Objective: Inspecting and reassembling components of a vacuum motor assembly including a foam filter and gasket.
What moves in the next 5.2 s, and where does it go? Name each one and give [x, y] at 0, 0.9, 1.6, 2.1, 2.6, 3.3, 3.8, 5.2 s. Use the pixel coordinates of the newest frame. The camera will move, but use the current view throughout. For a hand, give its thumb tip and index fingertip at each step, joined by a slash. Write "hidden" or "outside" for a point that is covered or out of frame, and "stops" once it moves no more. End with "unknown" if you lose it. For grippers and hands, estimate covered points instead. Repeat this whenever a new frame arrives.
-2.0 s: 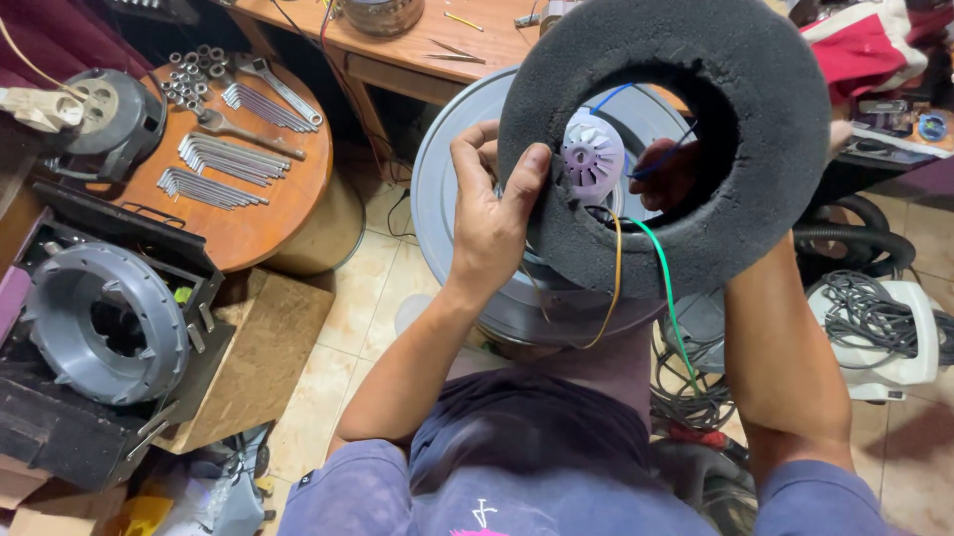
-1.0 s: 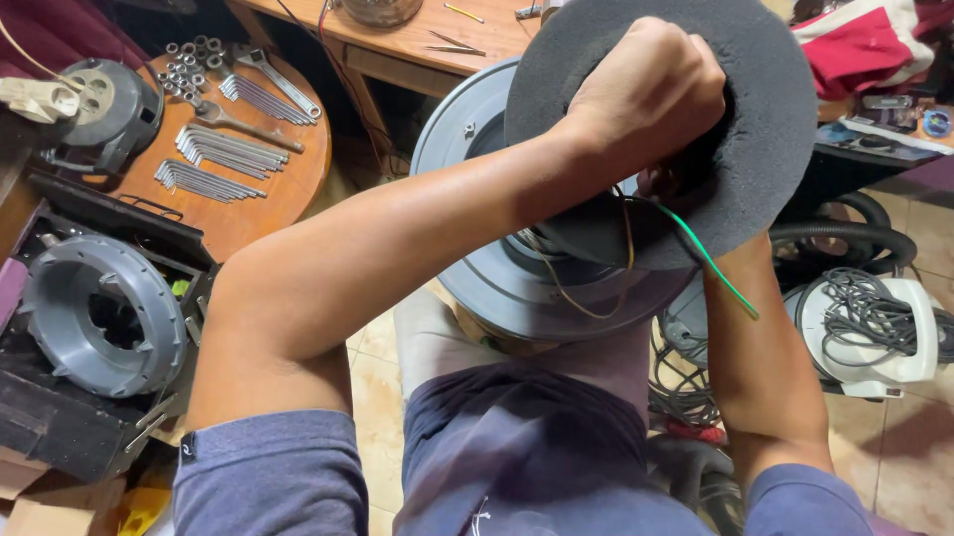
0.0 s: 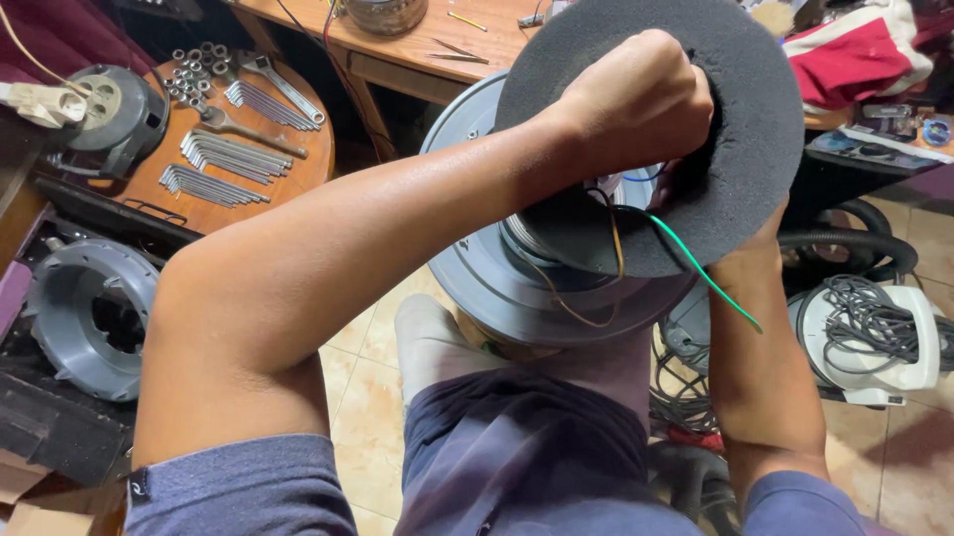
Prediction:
black foam filter ring: [645, 241] [601, 270] [588, 265] [590, 251] [593, 249] [596, 249] [594, 248] [580, 268]
blue wire: [641, 177] [590, 71] [513, 79] [513, 79] [535, 78] [565, 78] stops
left hand: [671, 86]/[649, 106] [585, 50]/[587, 73] [492, 146]/[480, 116] [499, 125]/[496, 109] [500, 121]/[498, 111] [507, 115]/[507, 106] [501, 113]/[513, 110] [518, 208]/[488, 144]
right hand: [688, 201]/[657, 192] [683, 126]/[639, 121] [713, 125]/[688, 69] [656, 128]/[654, 77] [620, 125]/[636, 114] [659, 158]/[673, 78] [680, 127]/[658, 119] [639, 204]/[632, 135]

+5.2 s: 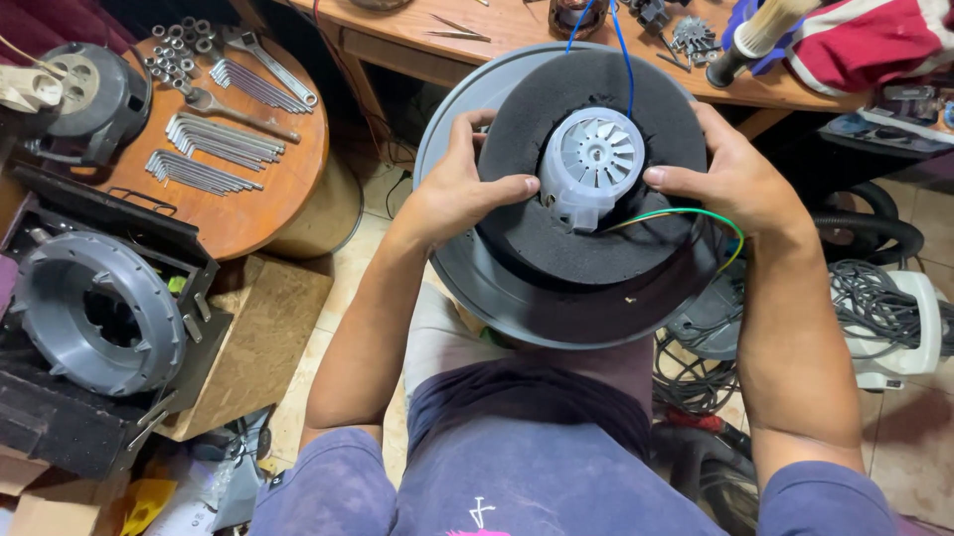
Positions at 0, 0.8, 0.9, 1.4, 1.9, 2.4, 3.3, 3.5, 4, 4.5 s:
left hand: [530, 186]/[496, 116] [537, 132]/[522, 78] [532, 128]/[517, 76] [537, 124]/[533, 63] [529, 143]/[512, 90] [521, 128]/[502, 84] [563, 279]/[549, 197] [557, 283]/[546, 203] [560, 290]/[541, 219] [546, 292]/[549, 206]
right hand: [659, 182]/[652, 105] [634, 152]/[651, 69] [634, 144]/[650, 69] [628, 148]/[643, 70] [630, 138]/[640, 85] [634, 121]/[657, 86] [620, 280]/[621, 236] [624, 292]/[616, 250] [608, 294]/[609, 240] [618, 294]/[609, 238]

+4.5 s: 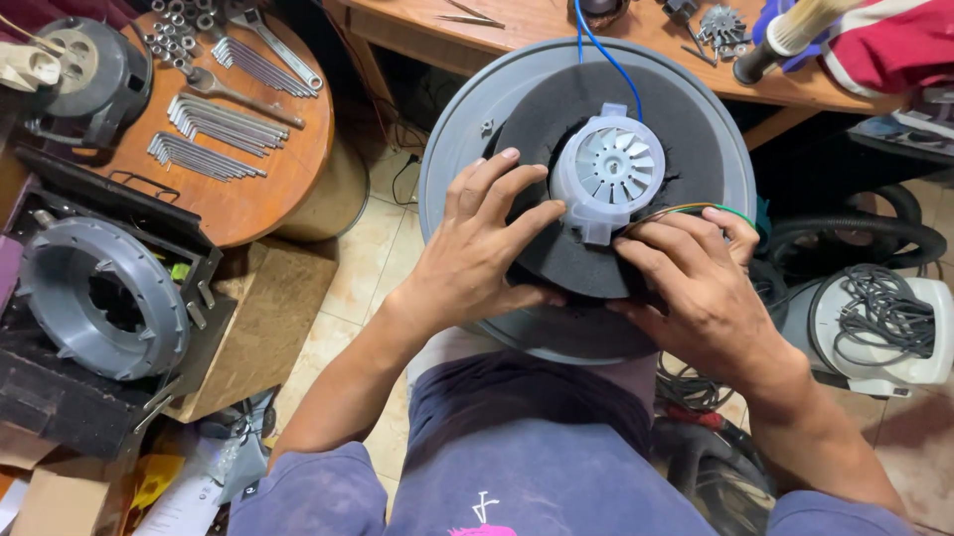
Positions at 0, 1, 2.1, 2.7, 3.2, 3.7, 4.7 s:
black foam filter ring: [593, 265] [561, 272] [569, 268] [597, 260] [587, 258] [589, 253] [596, 262]
left hand: [549, 296]/[557, 208] [539, 306]/[558, 234] [544, 299]/[548, 230] [565, 264]/[554, 192] [544, 130]/[517, 56] [527, 142]/[498, 75] [525, 132]/[501, 66]
right hand: [626, 301]/[619, 244] [593, 326]/[567, 283] [615, 322]/[589, 275] [703, 181]/[711, 122] [638, 154]/[630, 72] [633, 126]/[651, 78] [642, 115]/[661, 86]

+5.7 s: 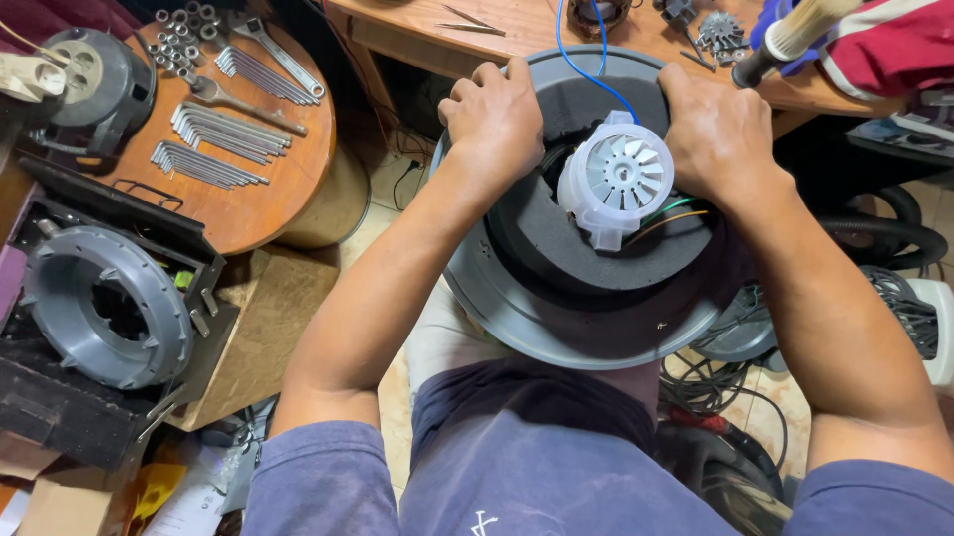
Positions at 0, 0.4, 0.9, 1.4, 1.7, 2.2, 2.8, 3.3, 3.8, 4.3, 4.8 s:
black foam filter ring: [602, 268] [600, 263] [603, 256] [611, 265] [612, 267] [606, 275] [611, 272] [621, 255] [633, 247] [630, 238] [620, 259]
left hand: [518, 125]/[504, 78] [520, 126]/[507, 76] [553, 142]/[528, 89] [568, 146]/[531, 103] [553, 156]/[530, 113] [556, 236]/[551, 178] [547, 243]/[538, 166] [556, 204]/[529, 129] [554, 192]/[541, 129] [523, 195]/[500, 138] [556, 220]/[508, 135]
right hand: [647, 124]/[676, 94] [652, 128]/[681, 101] [654, 143]/[681, 83] [673, 155]/[693, 94] [678, 164]/[697, 102] [676, 237]/[689, 186] [664, 302]/[654, 246] [680, 302]/[671, 240] [699, 301]/[693, 232] [685, 295]/[693, 229] [731, 192]/[731, 148]

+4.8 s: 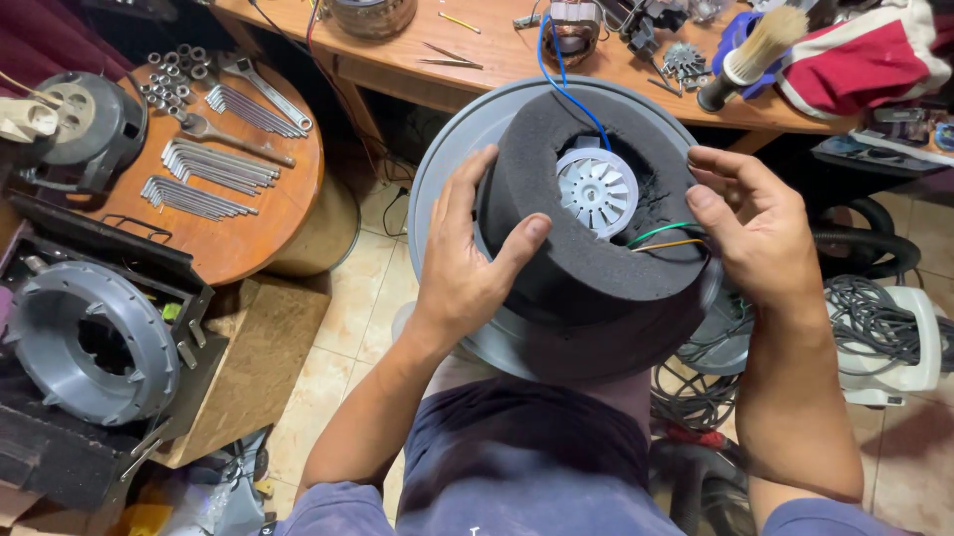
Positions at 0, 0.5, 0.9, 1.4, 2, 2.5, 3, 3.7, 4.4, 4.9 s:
black foam filter ring: [599, 265] [585, 278] [586, 283] [584, 278] [571, 279] [564, 276] [560, 280] [566, 277] [568, 276] [574, 280]
green wire: [671, 226] [671, 226] [671, 226] [671, 226] [671, 226] [671, 226] [710, 233] [674, 333] [637, 252] [637, 252]
brown wire: [680, 243] [680, 243] [680, 243] [680, 243] [680, 243] [680, 243] [706, 249] [645, 386] [640, 253] [640, 253]
left hand: [535, 229]/[486, 152] [511, 214]/[484, 138] [512, 204]/[500, 153] [511, 198]/[491, 141] [503, 186]/[490, 148] [490, 179]/[485, 145] [502, 192]/[485, 144] [503, 195]/[480, 148] [494, 196]/[470, 148] [501, 201]/[475, 146]
right hand: [701, 197]/[699, 157] [678, 188]/[683, 129] [666, 183]/[671, 130] [697, 223]/[698, 158] [670, 187]/[665, 171] [689, 171]/[677, 151] [732, 256]/[712, 220] [745, 411]/[682, 356] [693, 202]/[707, 148] [686, 246]/[645, 228]

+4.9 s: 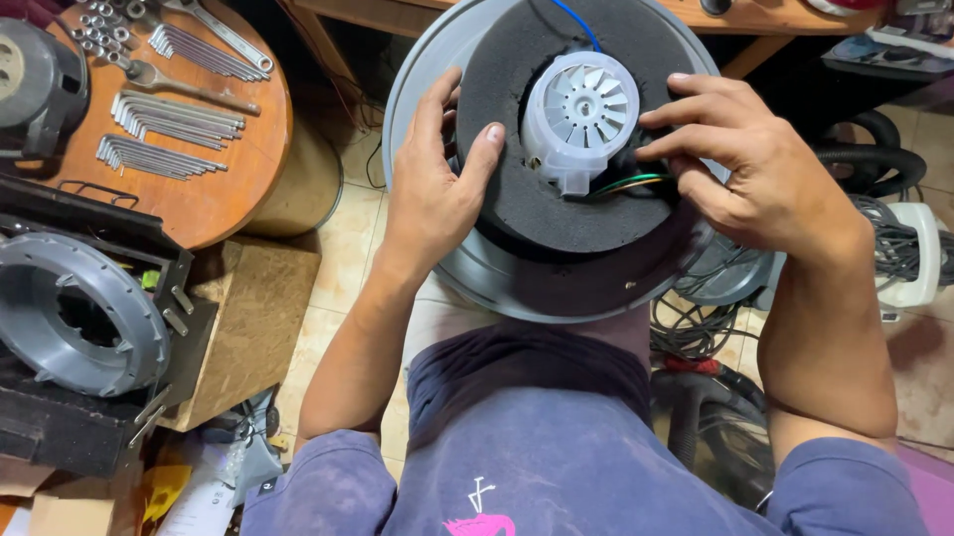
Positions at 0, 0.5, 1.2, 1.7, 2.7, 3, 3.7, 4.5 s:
left hand: [491, 134]/[458, 71] [497, 137]/[466, 78] [540, 199]/[534, 168] [538, 200]/[541, 172] [575, 263]/[549, 204] [574, 275]/[539, 230] [563, 265]/[533, 227] [514, 142]/[470, 67]
right hand: [697, 174]/[652, 157] [694, 176]/[659, 161] [599, 267]/[586, 223] [614, 266]/[583, 238] [618, 118]/[623, 7] [622, 107]/[631, 14] [628, 113]/[644, 9] [630, 106]/[649, 23]

